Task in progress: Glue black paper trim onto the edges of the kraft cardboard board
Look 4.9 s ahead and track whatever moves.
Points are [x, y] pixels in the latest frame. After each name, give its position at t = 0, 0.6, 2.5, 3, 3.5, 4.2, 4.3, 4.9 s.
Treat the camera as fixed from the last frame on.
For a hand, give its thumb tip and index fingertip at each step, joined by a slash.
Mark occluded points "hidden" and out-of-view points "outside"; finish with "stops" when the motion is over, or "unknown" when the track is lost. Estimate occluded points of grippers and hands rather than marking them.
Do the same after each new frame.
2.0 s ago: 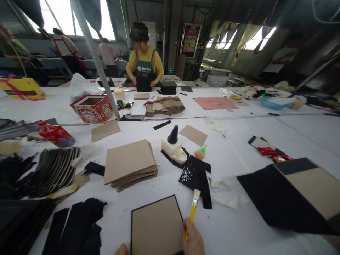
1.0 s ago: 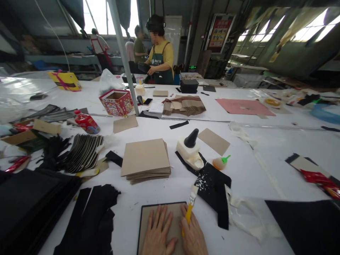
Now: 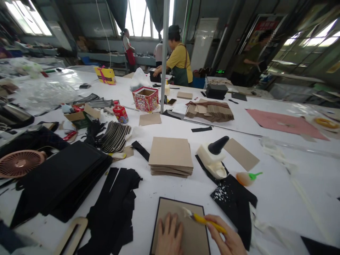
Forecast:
yellow-handled glue brush: [202, 220] [181, 202] hidden hidden outside [227, 235] [222, 238] [215, 227]
black paper strip: hidden hidden hidden hidden outside [203, 232] [196, 237] [187, 218]
black paper strip: hidden hidden hidden hidden hidden [167, 222] [142, 208] hidden
left hand: [180, 248]/[183, 223] [172, 239]/[181, 225] unknown
right hand: [204, 223]/[199, 218] [183, 203]/[181, 206] unknown

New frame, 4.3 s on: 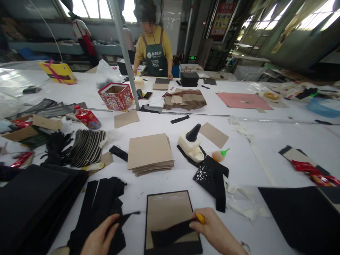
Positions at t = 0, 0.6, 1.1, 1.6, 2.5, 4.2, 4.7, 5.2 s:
yellow-handled glue brush: [201, 217] [196, 208] [191, 195] [191, 194] [190, 194] hidden [193, 239] [200, 227]
black paper strip: [173, 232] [167, 219] [168, 198] [168, 198] [168, 198] [168, 201] stops
large black sheet: hidden hidden hidden hidden hidden outside [150, 232] [170, 238]
left hand: [117, 223]/[119, 217] [155, 221]/[150, 228] [153, 199]/[147, 206] [151, 198]/[149, 206] [152, 197]/[148, 206] outside unknown
right hand: [193, 225]/[194, 230] [189, 212]/[194, 217] [188, 196]/[189, 201] stops

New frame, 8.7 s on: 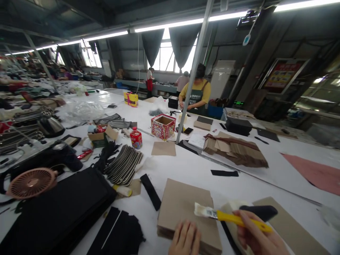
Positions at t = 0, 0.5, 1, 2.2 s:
yellow-handled glue brush: hidden [177, 188] [218, 189] outside
kraft cardboard board: [187, 210] [187, 210] [187, 210] [204, 194]
left hand: [196, 239]/[199, 232] [196, 233]/[197, 232] [188, 229]/[195, 225] [194, 223]/[194, 214]

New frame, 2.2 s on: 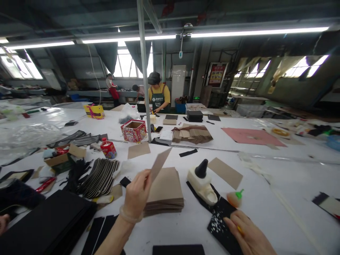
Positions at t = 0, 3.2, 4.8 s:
yellow-handled glue brush: [240, 230] outside outside
kraft cardboard board: [160, 164] outside outside
right hand: [225, 222]/[230, 236] outside outside

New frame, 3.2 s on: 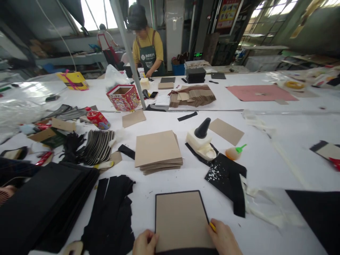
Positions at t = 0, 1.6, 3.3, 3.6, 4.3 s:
yellow-handled glue brush: [212, 227] [210, 223] [226, 254] [211, 237] [172, 201]
right hand: [209, 225]/[209, 234] [213, 227]/[209, 230] [205, 239]/[194, 226] [214, 236]/[210, 237] [173, 201]/[173, 201]

